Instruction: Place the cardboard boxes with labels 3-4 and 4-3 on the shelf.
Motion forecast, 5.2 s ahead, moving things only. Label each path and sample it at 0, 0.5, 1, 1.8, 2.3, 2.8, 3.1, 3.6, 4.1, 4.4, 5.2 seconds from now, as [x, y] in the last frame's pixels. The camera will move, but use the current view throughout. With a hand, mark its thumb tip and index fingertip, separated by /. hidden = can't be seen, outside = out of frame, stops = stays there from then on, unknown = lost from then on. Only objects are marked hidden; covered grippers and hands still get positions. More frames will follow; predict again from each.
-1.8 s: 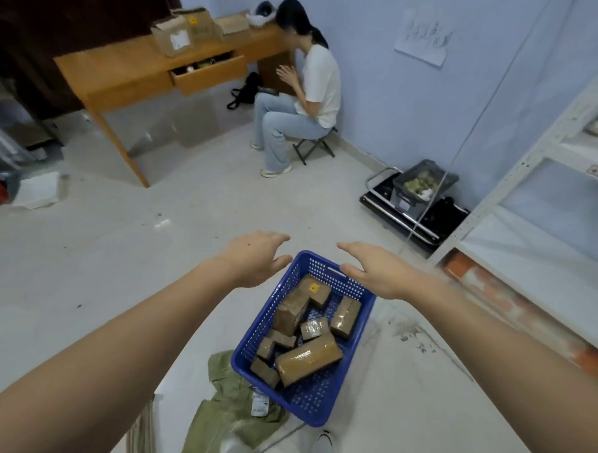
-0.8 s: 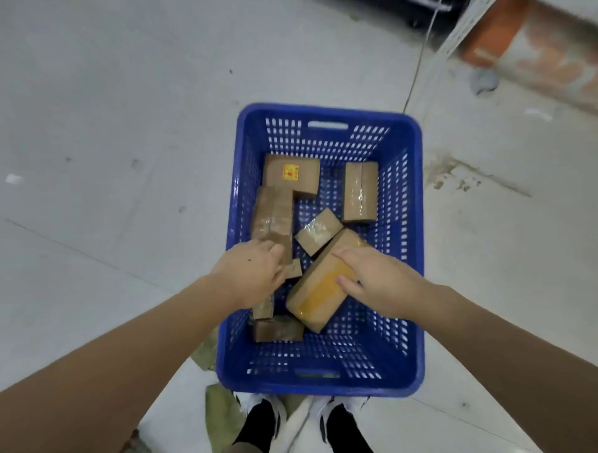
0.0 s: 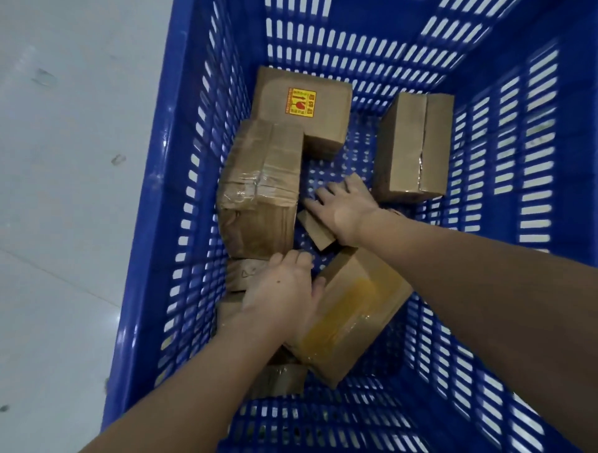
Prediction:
small cardboard box labeled 4-3: [327, 222] [491, 136] [487, 214] [441, 249] [421, 252] [531, 206] [545, 226] [574, 230] [594, 227] outside hidden
small cardboard box labeled 3-4: [250, 274] [250, 274] [250, 274] [250, 274] [285, 267] [322, 236] [385, 204] [381, 192] [433, 160] [494, 149] hidden
left hand: [323, 272]/[310, 254] [350, 266]/[331, 261] [398, 179]/[400, 204] [301, 279]/[290, 257] [284, 284]/[284, 248] [304, 215]/[290, 198] [348, 172]/[350, 167] [332, 204]/[304, 123] [412, 249]/[334, 162] [514, 304]/[358, 195] unknown
right hand: [337, 228]/[307, 192] [470, 206]/[549, 105] [552, 379]/[578, 198] [477, 256]/[461, 244] [451, 263]/[433, 240] [567, 215]/[530, 216] [597, 221]/[551, 212] outside/[571, 224] outside/[585, 234] outside unknown

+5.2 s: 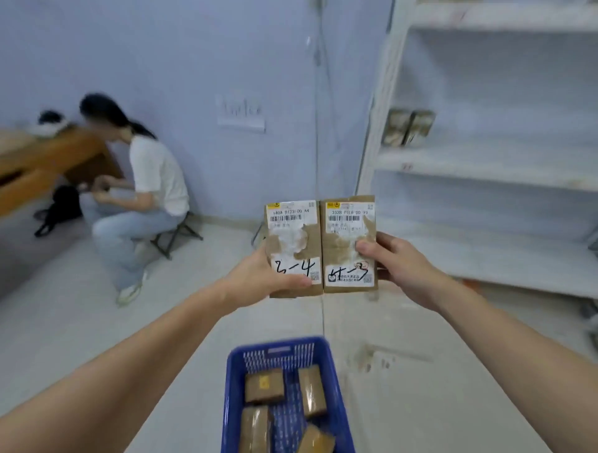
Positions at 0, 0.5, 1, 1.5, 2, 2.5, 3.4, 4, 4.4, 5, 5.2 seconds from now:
small cardboard box labeled 4-3: [349, 244] outside outside outside outside outside [542, 154] [531, 147] stops
small cardboard box labeled 3-4: [294, 248] outside hidden outside outside outside [535, 130] [538, 126] [572, 109] outside outside
left hand: [311, 278]/[305, 250] outside unknown
right hand: [358, 245]/[352, 240] outside unknown

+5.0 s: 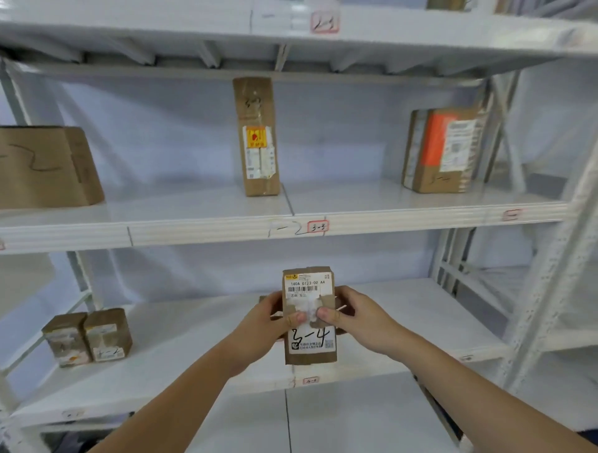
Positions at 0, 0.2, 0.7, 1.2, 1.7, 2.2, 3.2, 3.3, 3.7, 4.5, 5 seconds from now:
small cardboard box labeled 3-4: [309, 315] [385, 295] [570, 253] [559, 175] [523, 170] [491, 166] [565, 164] [565, 164] hidden hidden hidden
left hand: [306, 315]/[302, 297] [377, 292]/[366, 273] [547, 252]/[530, 233] [543, 176]/[518, 167] [513, 170]/[490, 165] [476, 175]/[474, 177] [505, 227]/[477, 212] [510, 250]/[476, 232] outside unknown
right hand: [317, 309]/[320, 296] [387, 290]/[385, 277] [558, 253]/[551, 244] [554, 174]/[546, 169] [510, 173]/[505, 167] [481, 169]/[477, 165] [524, 220]/[494, 201] [528, 242]/[490, 221] outside/[494, 412] unknown

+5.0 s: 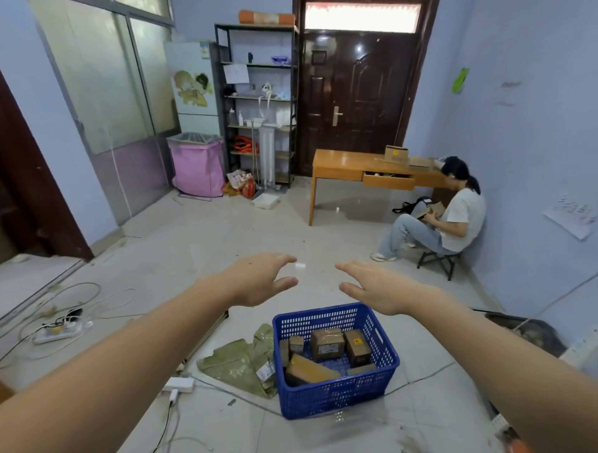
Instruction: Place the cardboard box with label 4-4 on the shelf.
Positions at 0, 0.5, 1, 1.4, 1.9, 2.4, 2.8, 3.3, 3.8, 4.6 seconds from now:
long cardboard box with yellow tape, labeled 4-4: [311, 372] [311, 372] [311, 372] [311, 372] [311, 372] [315, 377] [327, 340] [360, 256] [361, 166] [368, 126]
left hand: [298, 278]/[295, 254] [294, 227]/[299, 215] [329, 235]/[335, 230] [332, 263]/[336, 264] [320, 328]/[323, 329] [317, 365]/[311, 366] [323, 332]/[316, 343] [365, 253]/[363, 257] [360, 160]/[372, 170] [360, 129]/[387, 127]
right hand: [340, 284]/[336, 260] [322, 243]/[326, 232] [348, 247]/[355, 242] [344, 280]/[351, 282] [317, 340]/[322, 346] [318, 374]/[311, 387] [328, 339]/[333, 355] [349, 263]/[371, 266] [367, 167]/[391, 184] [355, 132]/[390, 138]

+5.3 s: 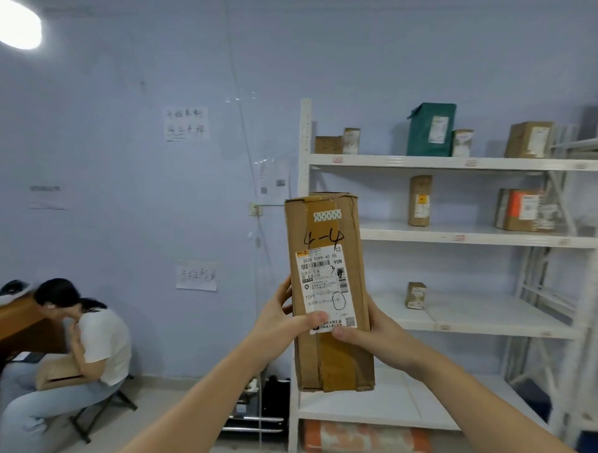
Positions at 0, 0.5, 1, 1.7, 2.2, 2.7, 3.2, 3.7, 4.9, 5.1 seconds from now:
long cardboard box with yellow tape, labeled 4-4: [329, 291] [521, 334] [537, 325] [597, 310] [551, 289] [523, 289] [515, 287] [509, 284] hidden hidden
left hand: [327, 320]/[305, 278] [520, 363]/[494, 308] [536, 343]/[519, 301] outside/[581, 291] [552, 300]/[541, 278] [526, 301]/[514, 289] [518, 296]/[506, 285] [514, 296]/[498, 284] [509, 319]/[481, 308] [519, 341]/[491, 333]
right hand: [329, 328]/[338, 283] [534, 364]/[536, 324] [544, 338]/[549, 316] outside [559, 301]/[562, 289] [537, 301]/[533, 291] [527, 302]/[522, 293] [519, 299]/[515, 287] [509, 311]/[483, 302] [509, 327]/[481, 318]

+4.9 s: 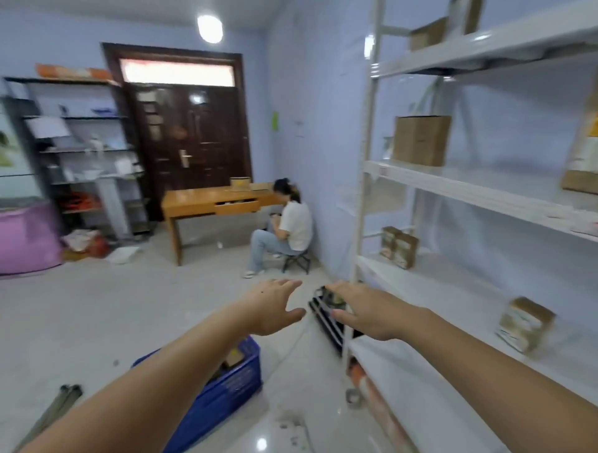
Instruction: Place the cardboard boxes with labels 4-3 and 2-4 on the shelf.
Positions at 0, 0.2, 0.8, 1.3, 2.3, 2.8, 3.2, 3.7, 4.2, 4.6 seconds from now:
left hand: [306, 307]/[301, 276] [232, 296]/[227, 270] [99, 288]/[92, 268] [73, 271]/[77, 257] [100, 241]/[111, 235] [141, 248]/[155, 244] [162, 263]/[176, 261] [179, 315]/[188, 315] [176, 376]/[179, 368] [175, 381]/[176, 374]
right hand: [329, 309]/[326, 281] [259, 291]/[256, 266] [141, 277]/[136, 260] [108, 271]/[112, 258] [122, 240]/[134, 234] [150, 255]/[166, 251] [168, 273]/[183, 272] [179, 324]/[191, 326] [172, 379]/[182, 381] [175, 383]/[185, 386]

